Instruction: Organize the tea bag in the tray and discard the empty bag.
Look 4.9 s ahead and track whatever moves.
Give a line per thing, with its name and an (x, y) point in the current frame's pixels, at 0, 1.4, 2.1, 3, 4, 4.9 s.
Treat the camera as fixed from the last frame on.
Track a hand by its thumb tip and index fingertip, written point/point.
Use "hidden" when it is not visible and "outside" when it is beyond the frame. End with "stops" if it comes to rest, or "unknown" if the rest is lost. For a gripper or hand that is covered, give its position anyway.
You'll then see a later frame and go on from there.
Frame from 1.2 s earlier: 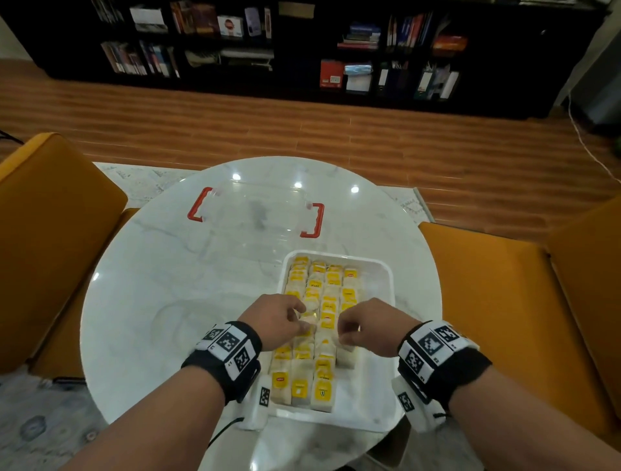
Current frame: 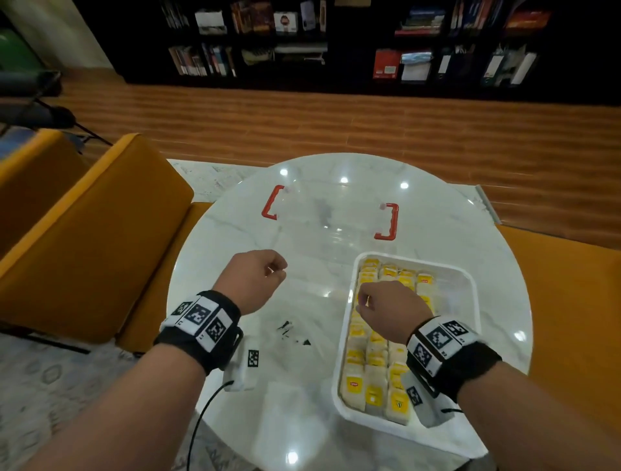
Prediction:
tea bag with yellow tag: hidden hidden (378, 263) (436, 308) hidden hidden
left hand: (282, 267)/(285, 263) (343, 292)/(336, 290) (386, 272)/(381, 261) (395, 283)/(391, 279) (391, 342)/(378, 338) (320, 287)/(325, 290)
right hand: (358, 301)/(360, 304) (377, 311)/(369, 297) (385, 260)/(381, 262) (441, 297)/(437, 299) (430, 369)/(427, 352) (374, 320)/(380, 314)

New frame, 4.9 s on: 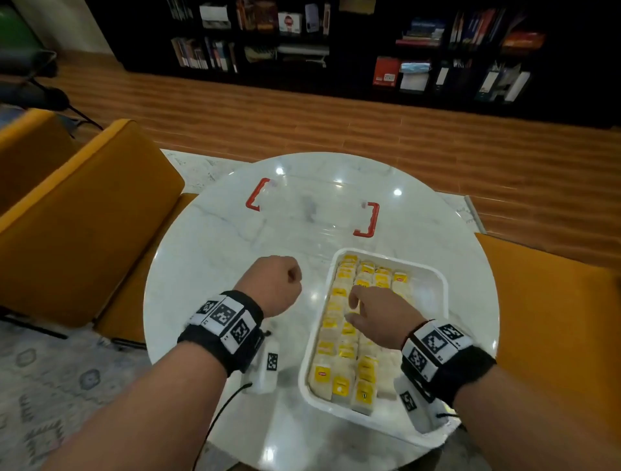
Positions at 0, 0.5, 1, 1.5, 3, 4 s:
clear plastic bag: (242, 324) (242, 324) (253, 264) (269, 268) (366, 296) (348, 287)
left hand: (294, 277)/(300, 280) (210, 312)/(214, 307) (239, 277)/(252, 246) (242, 255)/(273, 252) (337, 295)/(342, 285) (359, 284)/(358, 270)
right hand: (345, 313)/(351, 307) (277, 338)/(286, 326) (270, 274)/(283, 248) (270, 289)/(303, 240) (378, 297)/(377, 249) (367, 233)/(354, 240)

